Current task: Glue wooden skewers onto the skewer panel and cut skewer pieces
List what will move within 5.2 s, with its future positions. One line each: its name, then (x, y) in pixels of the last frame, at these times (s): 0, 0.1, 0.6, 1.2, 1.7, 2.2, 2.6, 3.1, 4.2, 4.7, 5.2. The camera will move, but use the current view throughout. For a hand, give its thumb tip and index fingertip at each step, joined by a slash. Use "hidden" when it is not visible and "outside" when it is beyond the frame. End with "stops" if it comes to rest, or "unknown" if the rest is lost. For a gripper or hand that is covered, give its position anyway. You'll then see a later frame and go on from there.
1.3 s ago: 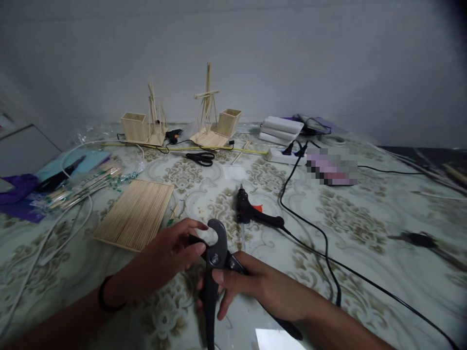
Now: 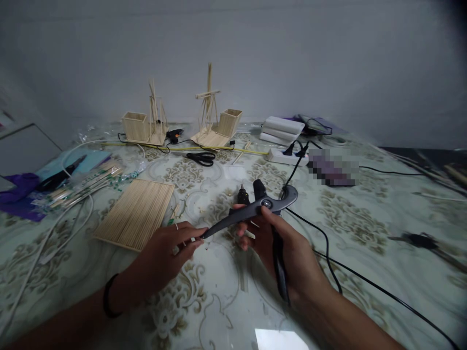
black pipe cutter: (260, 213) (260, 213) (250, 226) (263, 239) (275, 234) (270, 240) (270, 238) (263, 231) (265, 238) (261, 235) (265, 237)
left hand: (198, 240)/(209, 237) (199, 242)/(210, 242) (218, 282)/(217, 288) (230, 321)/(228, 281) (231, 331)/(234, 269) (234, 338)/(232, 281) (230, 313)/(211, 262) (202, 289)/(212, 254) (201, 259)/(202, 254) (199, 258)/(206, 254) (196, 257)/(206, 252)
right hand: (257, 204)/(237, 210) (257, 204)/(237, 212) (244, 213)/(232, 229) (241, 227)/(249, 250) (256, 216)/(252, 238) (248, 232)/(246, 246) (256, 245)/(243, 234) (245, 239)/(237, 228) (218, 258)/(229, 230) (218, 255)/(228, 228) (218, 253)/(230, 229)

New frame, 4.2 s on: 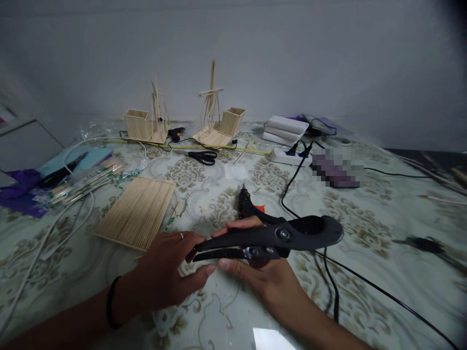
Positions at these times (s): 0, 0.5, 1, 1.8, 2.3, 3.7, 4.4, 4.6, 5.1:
black pipe cutter: (267, 239) (264, 236) (267, 238) (264, 236) (261, 234) (256, 235) (256, 232) (259, 230) (268, 231)
left hand: (201, 259)/(203, 254) (200, 258)/(207, 253) (197, 256)/(207, 251) (200, 255)/(209, 248) (197, 258)/(211, 246) (200, 261)/(194, 267) (197, 260)/(199, 265) (196, 259)/(208, 250) (199, 250)/(203, 231)
right hand: (220, 258)/(230, 230) (219, 255)/(230, 228) (220, 253)/(231, 229) (220, 255)/(232, 229) (221, 251)/(232, 226) (216, 256)/(226, 232) (219, 252)/(228, 231) (221, 250)/(229, 229) (223, 248)/(235, 223)

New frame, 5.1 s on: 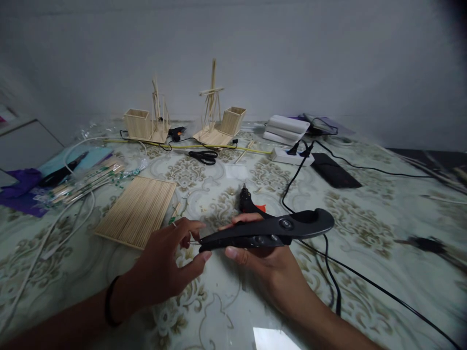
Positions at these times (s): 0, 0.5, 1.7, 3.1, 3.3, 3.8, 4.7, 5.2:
black pipe cutter: (269, 230) (273, 226) (276, 227) (276, 233) (277, 235) stops
left hand: (199, 250)/(204, 230) (195, 242)/(199, 227) (193, 237)/(197, 245) (198, 242)/(195, 253) (199, 244)/(197, 247) (198, 245)/(195, 252) (198, 246)/(191, 257) (198, 246)/(192, 258)
right hand: (224, 248)/(235, 222) (229, 238)/(242, 219) (230, 235)/(242, 216) (226, 244)/(241, 219) (224, 245)/(238, 220) stops

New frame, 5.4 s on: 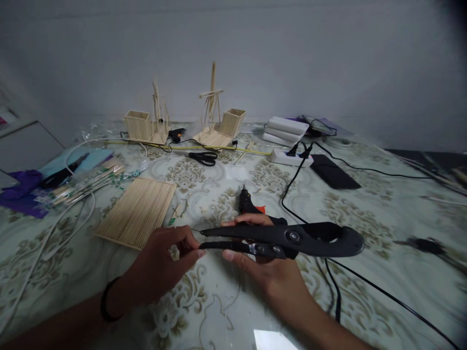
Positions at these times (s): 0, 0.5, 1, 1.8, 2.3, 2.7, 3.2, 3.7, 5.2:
black pipe cutter: (277, 239) (278, 239) (279, 239) (278, 240) (282, 236) (283, 235) (287, 235) (284, 237) (286, 239)
left hand: (198, 247)/(191, 258) (199, 247)/(192, 259) (199, 246)/(193, 255) (198, 246)/(192, 259) (197, 244)/(196, 251) (191, 238)/(189, 248) (198, 240)/(193, 251) (201, 242)/(194, 252) (190, 240)/(192, 247)
right hand: (222, 248)/(237, 222) (223, 248)/(238, 222) (224, 246)/(239, 222) (222, 248)/(237, 223) (226, 244)/(242, 220) (228, 242)/(243, 219) (230, 239)/(246, 216) (228, 245)/(243, 220) (227, 244)/(244, 219)

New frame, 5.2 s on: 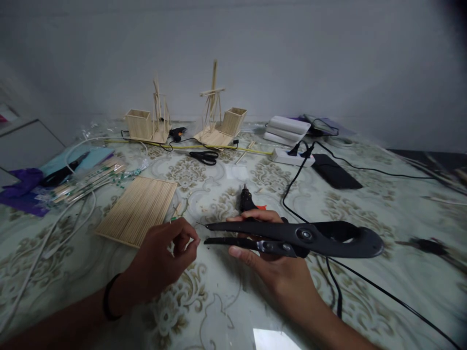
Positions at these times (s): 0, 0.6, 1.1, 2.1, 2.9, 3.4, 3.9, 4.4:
left hand: (190, 240)/(192, 246) (193, 238)/(192, 245) (200, 241)/(201, 249) (197, 232)/(196, 232) (201, 243)/(195, 255) (199, 244)/(188, 260) (200, 247)/(199, 256) (208, 250)/(193, 254)

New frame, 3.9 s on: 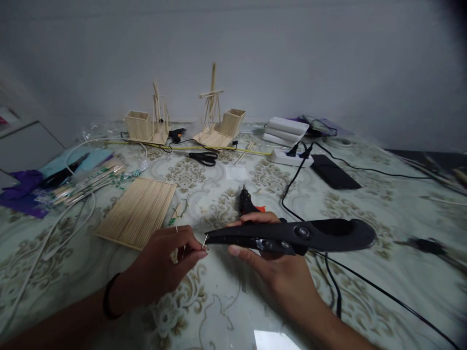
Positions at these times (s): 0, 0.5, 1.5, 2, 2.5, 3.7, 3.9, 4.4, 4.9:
black pipe cutter: (286, 236) (280, 237) (268, 241) (275, 240) (272, 239) (272, 238) (268, 234) stops
left hand: (200, 248)/(199, 257) (208, 251)/(193, 255) (217, 269)/(194, 257) (204, 254)/(205, 244) (201, 254)/(201, 252) (204, 254)/(206, 248) (205, 258)/(204, 253) (202, 262)/(201, 257) (201, 261)/(203, 256)
right hand: (227, 243)/(244, 222) (225, 244)/(241, 224) (218, 258)/(232, 232) (222, 254)/(236, 227) (221, 255)/(233, 229) (223, 252)/(233, 225) stops

